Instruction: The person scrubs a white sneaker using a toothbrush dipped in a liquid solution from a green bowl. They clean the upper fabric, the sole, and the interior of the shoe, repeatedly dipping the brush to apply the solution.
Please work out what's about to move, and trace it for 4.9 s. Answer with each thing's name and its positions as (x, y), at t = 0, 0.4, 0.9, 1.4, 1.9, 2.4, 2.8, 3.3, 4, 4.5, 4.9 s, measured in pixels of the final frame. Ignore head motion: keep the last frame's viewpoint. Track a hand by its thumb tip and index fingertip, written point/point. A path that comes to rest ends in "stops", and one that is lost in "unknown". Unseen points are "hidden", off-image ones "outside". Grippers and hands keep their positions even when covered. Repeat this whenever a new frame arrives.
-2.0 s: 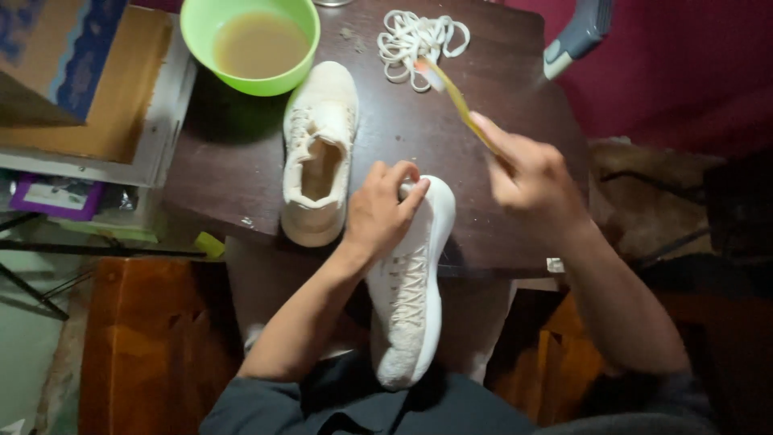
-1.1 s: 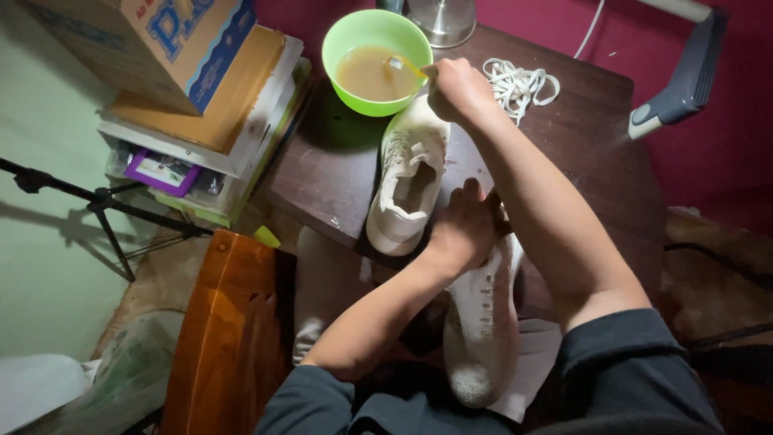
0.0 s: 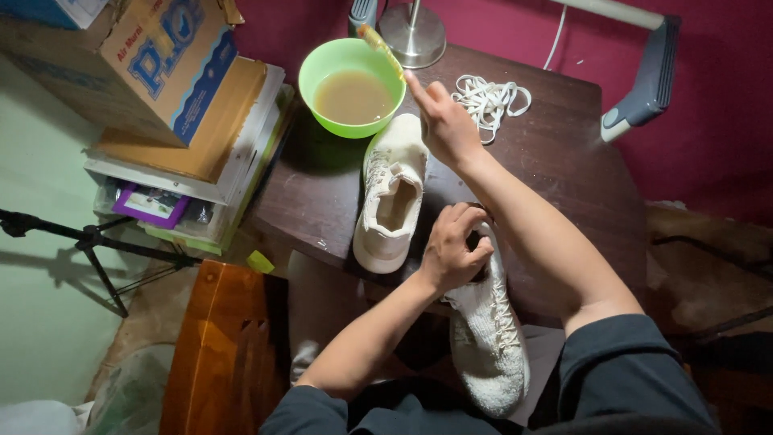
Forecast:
white knit sneaker: (484, 317) (490, 317) (493, 311) (506, 310) (511, 306) (510, 307) (514, 305) (519, 304) stops
yellow toothbrush: (394, 63) (389, 93) (453, 113) (516, 265) (529, 290) (529, 302) (534, 312) (532, 317) (512, 274) (524, 274) (539, 320)
left hand: (490, 240)/(490, 223) (482, 239)/(486, 222) (468, 235)/(476, 226) (465, 246)/(468, 251) (460, 258)/(472, 253) (465, 252)/(472, 251) (468, 251)/(471, 246) (477, 253)/(478, 245) (487, 256)/(486, 250) (479, 261)/(485, 249) (474, 260)/(479, 246)
right hand: (425, 107)/(405, 74) (424, 122)/(399, 95) (479, 147)/(465, 124) (547, 317)/(530, 283) (560, 351)/(551, 309) (550, 366)/(551, 326) (565, 373)/(558, 337) (573, 381)/(554, 339) (549, 333)/(531, 291) (559, 333)/(547, 297) (572, 377)/(560, 339)

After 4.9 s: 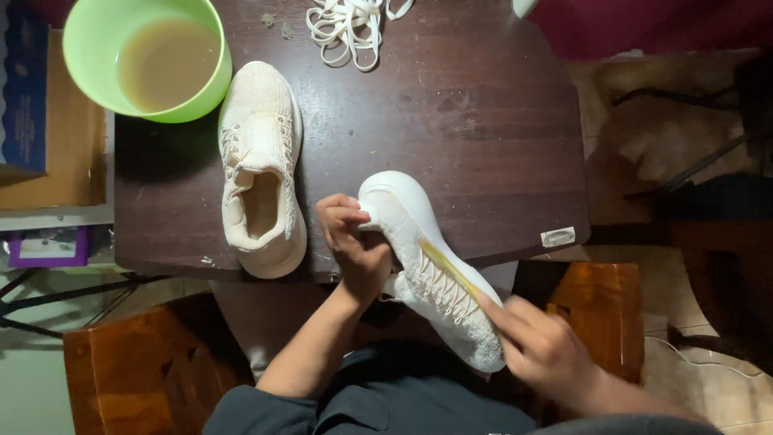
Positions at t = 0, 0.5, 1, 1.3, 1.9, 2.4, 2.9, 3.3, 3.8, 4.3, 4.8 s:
white knit sneaker: (430, 273) (426, 269) (415, 269) (410, 269) (398, 274) (392, 273) (390, 277) (392, 283) (393, 285) stops
yellow toothbrush: (459, 277) (448, 273) (418, 270) (435, 244) (425, 196) (421, 203) (435, 242) (431, 208) (438, 247) (430, 217) (446, 233)
left hand: (370, 233)/(364, 221) (364, 237)/(354, 222) (354, 237)/(339, 221) (340, 208)/(338, 200) (362, 184)/(337, 192) (364, 182)/(334, 186) (359, 177)/(343, 185) (367, 181)/(355, 186) (370, 184)/(354, 186) (367, 185)/(348, 185) (371, 190)/(349, 192)
right hand: (503, 328)/(481, 297) (498, 319)/(468, 289) (466, 289)/(441, 277) (489, 256)/(449, 251) (475, 215)/(438, 203) (476, 221)/(442, 222) (495, 245)/(451, 246) (484, 220)/(441, 219) (500, 243)/(455, 248) (485, 227)/(444, 220) (512, 236)/(464, 232)

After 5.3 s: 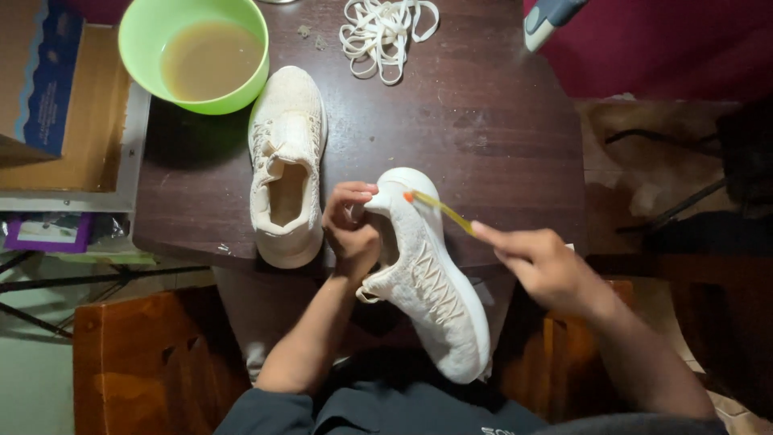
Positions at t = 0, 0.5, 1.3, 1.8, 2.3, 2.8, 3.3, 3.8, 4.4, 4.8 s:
white knit sneaker: (425, 277) (438, 270) (435, 263) (436, 265) (436, 264) (431, 268) (436, 268) (436, 267) (430, 265) (429, 268)
yellow toothbrush: (454, 216) (434, 211) (469, 272) (470, 274) (469, 285) (459, 268) (450, 240) (439, 211) (457, 267) (430, 230)
left hand: (375, 202)/(367, 205) (372, 228)/(379, 208) (381, 209)/(385, 202) (386, 192)/(382, 202) (387, 190)/(381, 200) (368, 211)/(370, 202) (376, 199)/(372, 201) (372, 200)/(374, 201) (367, 214)/(366, 204) (377, 202)/(370, 202)
right hand: (499, 255)/(468, 225) (468, 259)/(448, 217) (501, 330)/(487, 291) (510, 324)/(487, 295) (515, 327)/(487, 300) (510, 321)/(477, 283) (493, 300)/(465, 259) (484, 259)/(453, 223) (503, 320)/(475, 284) (473, 282)/(449, 248)

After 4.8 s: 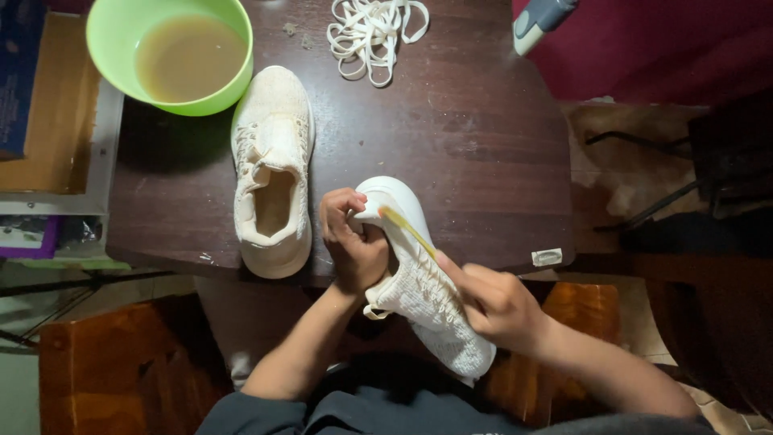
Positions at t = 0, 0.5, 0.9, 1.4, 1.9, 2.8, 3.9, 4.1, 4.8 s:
white knit sneaker: (420, 280) (420, 278) (421, 279) (415, 276) (408, 282) (409, 284) (428, 287) (422, 283) (396, 218)
yellow toothbrush: (420, 239) (415, 217) (432, 237) (449, 277) (457, 286) (409, 222) (405, 203) (461, 270) (473, 226)
left hand: (366, 212)/(359, 213) (365, 206)/(360, 212) (369, 208)/(361, 216) (363, 211)/(360, 213) (358, 215)/(353, 216) (355, 216)/(347, 225) (375, 210)/(374, 205) (390, 206)/(400, 186) (400, 208)/(363, 153)
right hand: (464, 291)/(441, 259) (454, 268)/(429, 237) (463, 284)/(442, 256) (485, 332)/(466, 295) (500, 341)/(471, 305) (454, 280)/(425, 242) (436, 263)/(416, 220) (507, 338)/(477, 289) (504, 264)/(491, 239)

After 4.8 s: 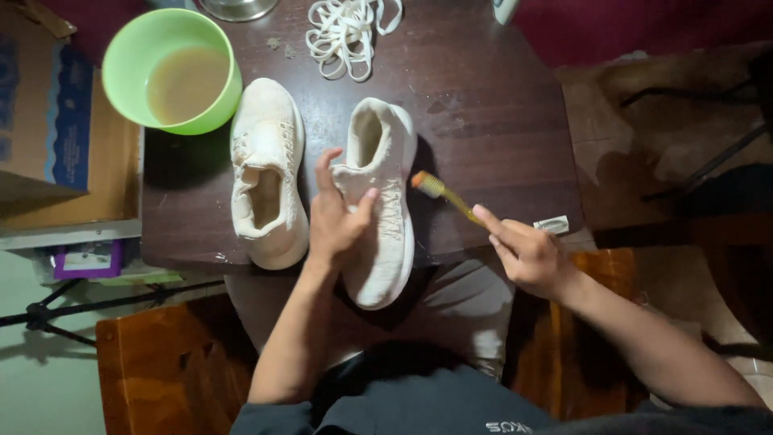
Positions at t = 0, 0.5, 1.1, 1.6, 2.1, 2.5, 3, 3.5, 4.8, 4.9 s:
yellow toothbrush: (459, 204) (425, 236) (420, 222) (424, 249) (434, 271) (426, 296) (437, 298) (433, 272) (442, 228) (443, 221)
left hand: (381, 193)/(339, 145) (355, 184)/(325, 143) (362, 184)/(337, 147) (367, 190)/(343, 157) (371, 193)/(342, 157) (379, 195)/(350, 157) (376, 188)/(353, 156) stops
right hand: (496, 239)/(478, 214) (476, 246)/(442, 236) (467, 240)/(435, 225) (467, 262)/(458, 267) (456, 261)/(453, 262) (454, 292)/(458, 304) (458, 284)/(457, 283) (462, 267)/(457, 283) (477, 227)/(465, 240) (473, 222)/(461, 233)

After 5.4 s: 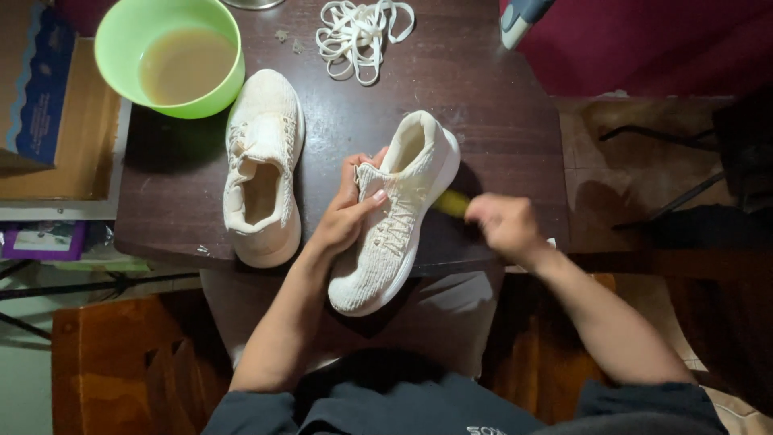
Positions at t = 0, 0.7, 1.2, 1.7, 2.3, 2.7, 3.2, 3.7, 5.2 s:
white knit sneaker: (393, 214) (385, 207) (382, 205) (377, 200) (364, 198) (359, 193) (405, 209) (412, 213) (404, 202)
yellow toothbrush: (452, 203) (472, 178) (474, 184) (482, 168) (444, 227) (527, 147) (477, 222) (477, 218) (484, 196)
left hand: (386, 190)/(372, 163) (374, 183)/(360, 164) (366, 179)/(353, 165) (353, 179)/(344, 162) (351, 173)/(347, 159) (367, 169)/(366, 151) (368, 191)/(376, 170) (384, 181)/(404, 161) (393, 208)/(422, 199)
right hand: (470, 207)/(463, 218) (497, 186)/(486, 194) (498, 198)/(486, 203) (507, 182)/(495, 192) (473, 231)/(465, 238) (533, 180)/(527, 196) (512, 249)/(511, 268) (508, 234)/(513, 247) (466, 278)/(464, 271)

